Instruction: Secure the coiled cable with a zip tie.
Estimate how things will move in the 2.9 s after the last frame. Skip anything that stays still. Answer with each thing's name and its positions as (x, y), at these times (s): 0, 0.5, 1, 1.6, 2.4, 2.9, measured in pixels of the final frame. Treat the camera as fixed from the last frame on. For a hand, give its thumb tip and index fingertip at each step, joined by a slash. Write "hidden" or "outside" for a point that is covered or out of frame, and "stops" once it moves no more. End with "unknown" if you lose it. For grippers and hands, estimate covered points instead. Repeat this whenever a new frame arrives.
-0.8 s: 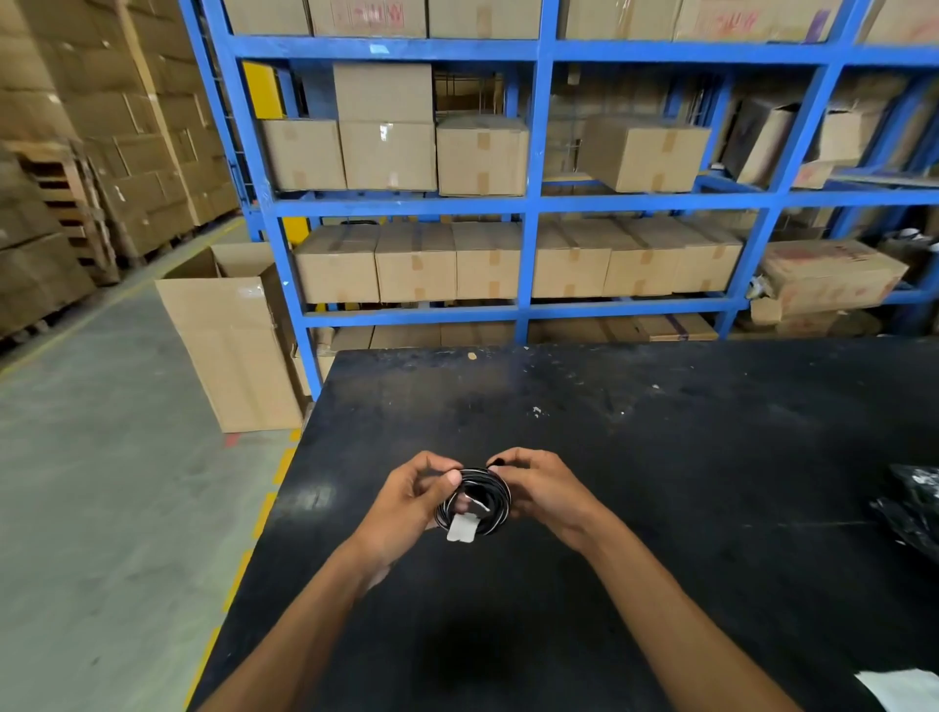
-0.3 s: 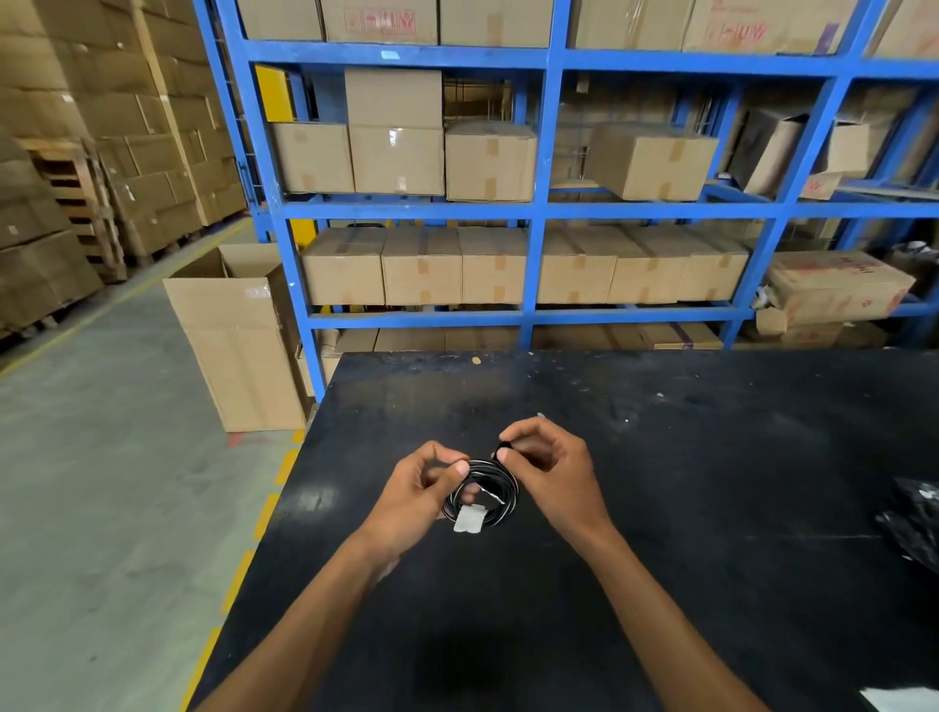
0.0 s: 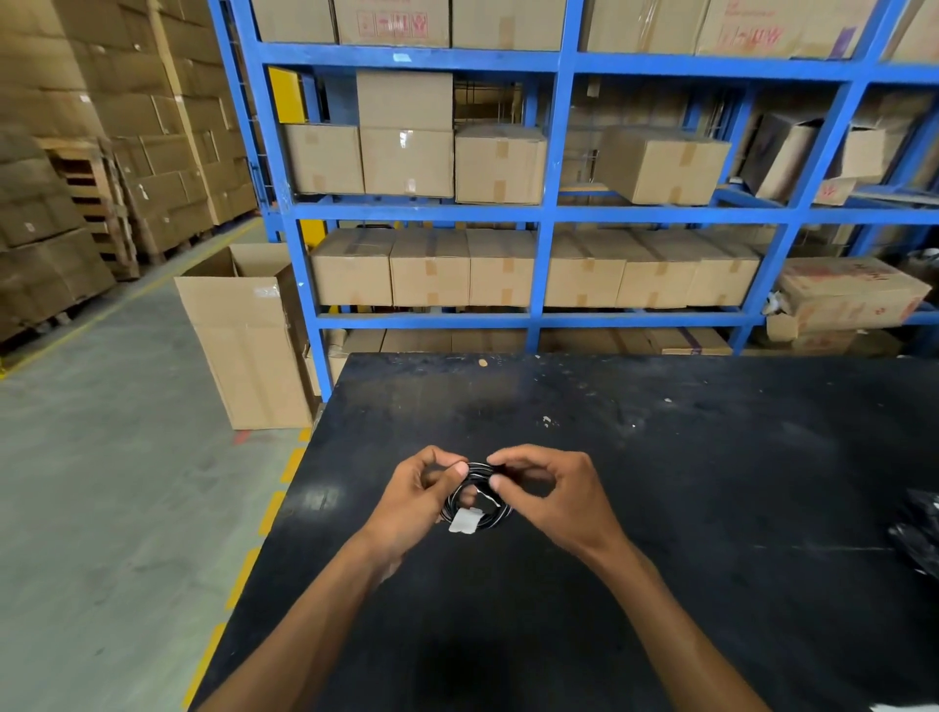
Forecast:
coiled black cable with white tags: (475, 498) (482, 513) (480, 526) (466, 528) (449, 550) (436, 589)
left hand: (464, 466)/(468, 471) (469, 482)/(469, 486) (467, 494)/(466, 501) (454, 499)/(452, 504) (436, 544)/(433, 538) (416, 589)/(429, 576)
right hand: (492, 482)/(489, 463) (498, 496)/(503, 500) (504, 493)/(507, 499) (482, 505)/(477, 501) (471, 546)/(468, 534) (454, 586)/(455, 576)

